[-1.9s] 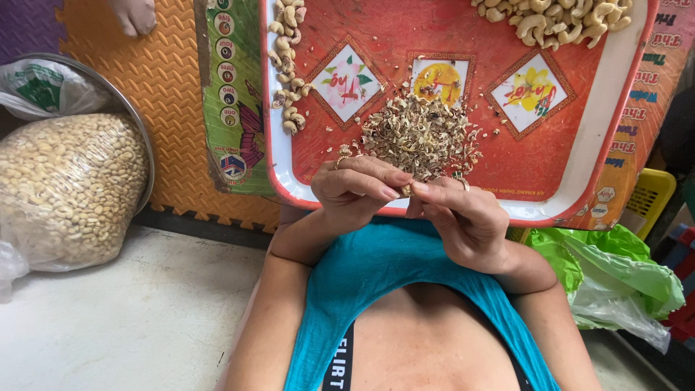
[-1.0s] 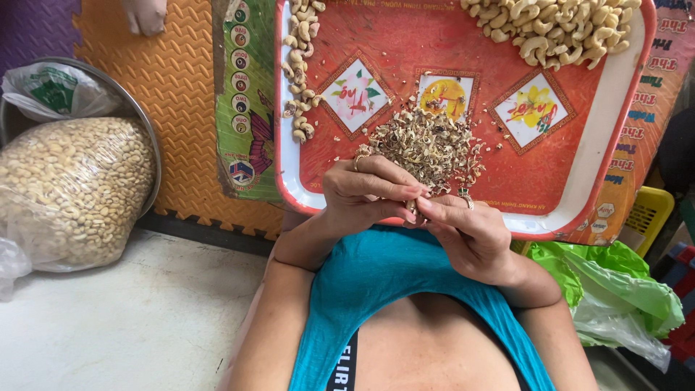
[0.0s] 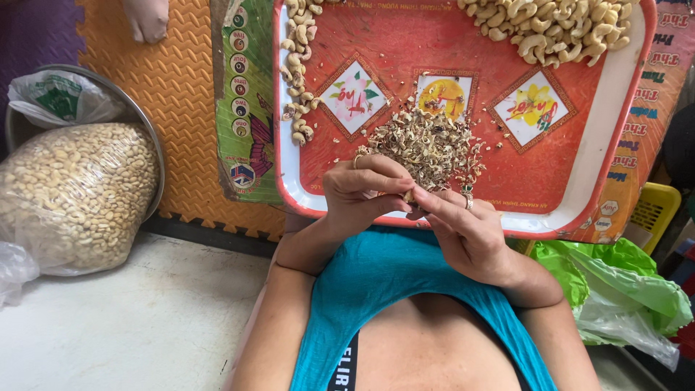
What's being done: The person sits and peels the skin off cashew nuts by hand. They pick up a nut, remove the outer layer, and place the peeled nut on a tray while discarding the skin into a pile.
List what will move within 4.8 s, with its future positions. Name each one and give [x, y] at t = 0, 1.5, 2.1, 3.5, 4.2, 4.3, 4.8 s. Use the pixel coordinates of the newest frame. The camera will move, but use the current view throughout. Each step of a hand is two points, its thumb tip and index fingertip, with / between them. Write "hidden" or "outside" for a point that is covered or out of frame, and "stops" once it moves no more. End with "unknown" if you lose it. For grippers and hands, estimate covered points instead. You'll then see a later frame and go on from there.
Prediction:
left hand: [413, 211]/[412, 186] [414, 200]/[412, 178] [418, 207]/[415, 194] [416, 194]/[420, 173] [419, 203]/[419, 184] [417, 204]/[417, 185] [420, 210]/[419, 194]
right hand: [425, 212]/[407, 189] [433, 201]/[417, 190] [431, 209]/[421, 191] [434, 211]/[423, 184] [439, 216]/[428, 187] [434, 216]/[420, 187] [435, 212]/[420, 191]

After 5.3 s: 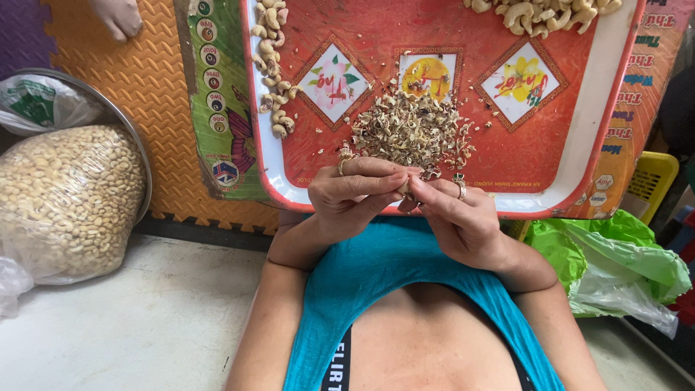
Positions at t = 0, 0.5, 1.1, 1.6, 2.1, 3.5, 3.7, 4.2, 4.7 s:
cashew nut: [404, 187] [406, 186] [409, 169] [407, 170] [406, 178] [412, 171] [410, 171] [411, 168] [408, 185]
left hand: [402, 199]/[403, 182] [400, 193]/[403, 168] [409, 177]/[409, 160] [402, 177]/[402, 159] [402, 178]/[406, 167] [408, 176]/[412, 163] [405, 174]/[411, 162] [414, 183]/[409, 160] [407, 194]/[408, 172]
right hand: [421, 203]/[404, 182] [421, 198]/[406, 177] [424, 181]/[412, 160] [423, 194]/[412, 163] [422, 202]/[411, 172] [424, 183]/[409, 168] [425, 180]/[408, 165] [426, 179]/[413, 161] [435, 204]/[426, 172]

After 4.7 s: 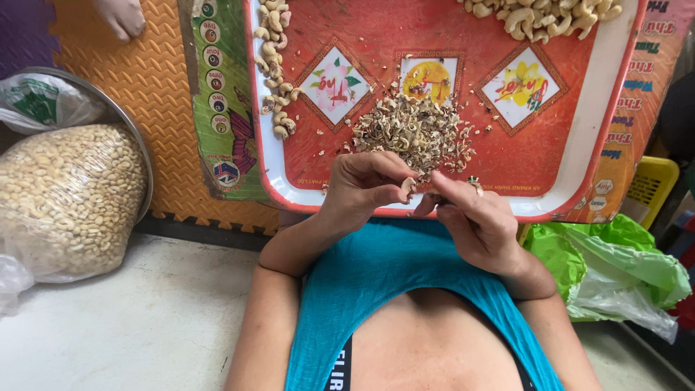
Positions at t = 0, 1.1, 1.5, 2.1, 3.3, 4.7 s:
cashew nut: [408, 187] [414, 186] [410, 183] [415, 179] [423, 176] [411, 179]
small dark-handled peeling knife: [440, 201] hidden hidden hidden [431, 187] [437, 189]
left hand: [407, 196]/[408, 174] [409, 187]/[420, 170] [406, 185]/[417, 169] [412, 184]/[421, 166] [418, 183]/[416, 169] [408, 183]/[411, 176]
right hand: [435, 206]/[427, 174] [429, 200]/[413, 176] [429, 197]/[409, 177] [427, 186]/[414, 169] [430, 194]/[420, 167] [439, 197]/[436, 161]

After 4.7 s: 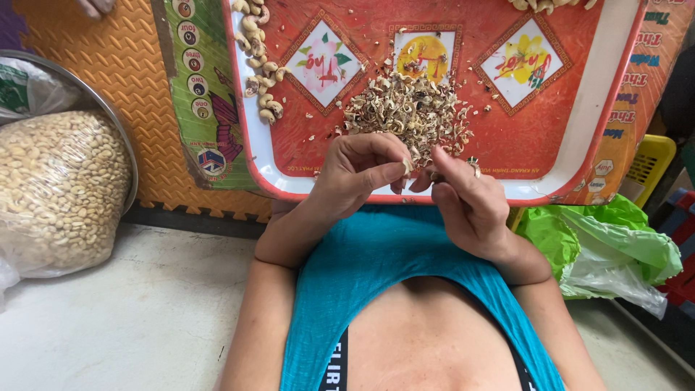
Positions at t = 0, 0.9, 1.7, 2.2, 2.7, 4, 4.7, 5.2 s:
cashew nut: [407, 166] [414, 163] [414, 166] [426, 173] [428, 171] [420, 159] [424, 161] [400, 71]
small dark-handled peeling knife: [434, 176] hidden hidden hidden hidden hidden hidden [479, 157]
left hand: [404, 171]/[407, 163] [412, 177]/[410, 156] [406, 169]/[413, 167] [417, 171]/[422, 178] [423, 175]/[428, 175] [416, 175]/[422, 156] [421, 166]/[422, 156] [396, 73]/[402, 72]
right hand: [437, 184]/[433, 147] [436, 172]/[416, 156] [425, 186]/[414, 163] [436, 171]/[429, 158] [434, 161]/[429, 163] [442, 177]/[420, 159] [443, 173]/[424, 154] [464, 157]/[467, 122]

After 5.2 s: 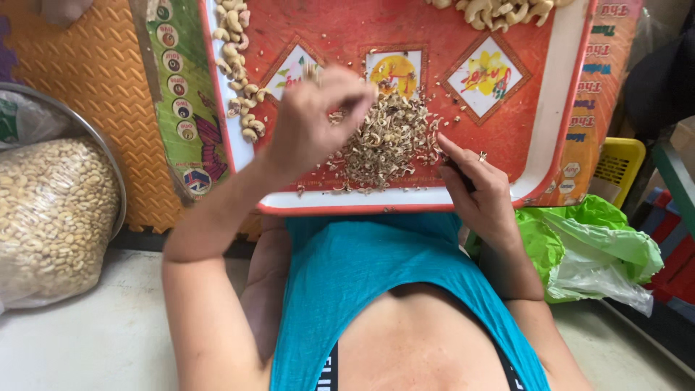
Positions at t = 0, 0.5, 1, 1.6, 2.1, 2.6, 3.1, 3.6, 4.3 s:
cashew nut: hidden hidden hidden hidden [388, 143] [399, 154] [396, 172] [395, 175] [398, 164]
small dark-handled peeling knife: [454, 167] [454, 165] [445, 164] [446, 168] [432, 169] [412, 171] [408, 184] [408, 188] hidden
left hand: [369, 93]/[374, 93] outside outside outside [382, 147]/[384, 121] [395, 171]/[398, 140] [394, 191]/[396, 162] [393, 192]/[395, 164] [393, 182]/[388, 155]
right hand: [441, 167]/[440, 135] [443, 169]/[439, 147] [437, 167]/[432, 151] [431, 172]/[435, 164] [418, 180]/[399, 156] [426, 180]/[406, 151] [427, 188]/[402, 171] [431, 189]/[404, 173] [434, 183]/[399, 166]

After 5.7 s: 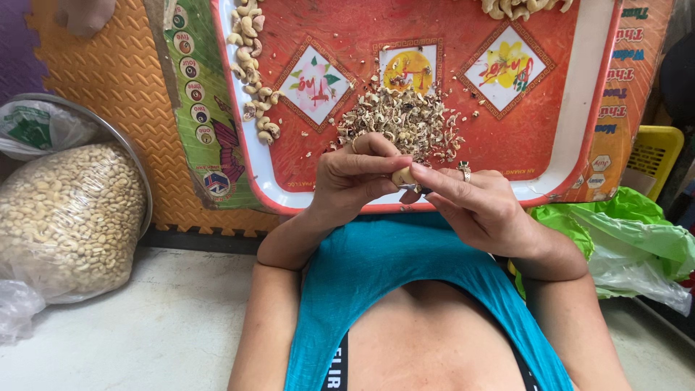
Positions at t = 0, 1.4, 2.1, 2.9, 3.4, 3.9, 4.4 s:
cashew nut: [403, 176] [396, 173] [389, 157] [390, 173] [387, 165] [383, 156] [385, 163]
small dark-handled peeling knife: [416, 188] [411, 181] [408, 182] [406, 183] [413, 175] [421, 168] hidden
left hand: [397, 188]/[404, 159] [395, 188]/[391, 156] [397, 177]/[383, 148] [383, 183]/[392, 148] [382, 178]/[391, 145] [372, 166]/[391, 140] [379, 172]/[396, 141]
right hand: [433, 196]/[414, 170] [423, 184]/[401, 160] [418, 167]/[387, 152] [422, 186]/[402, 163] [420, 175]/[391, 159] [425, 173]/[411, 141] [413, 182]/[393, 158]

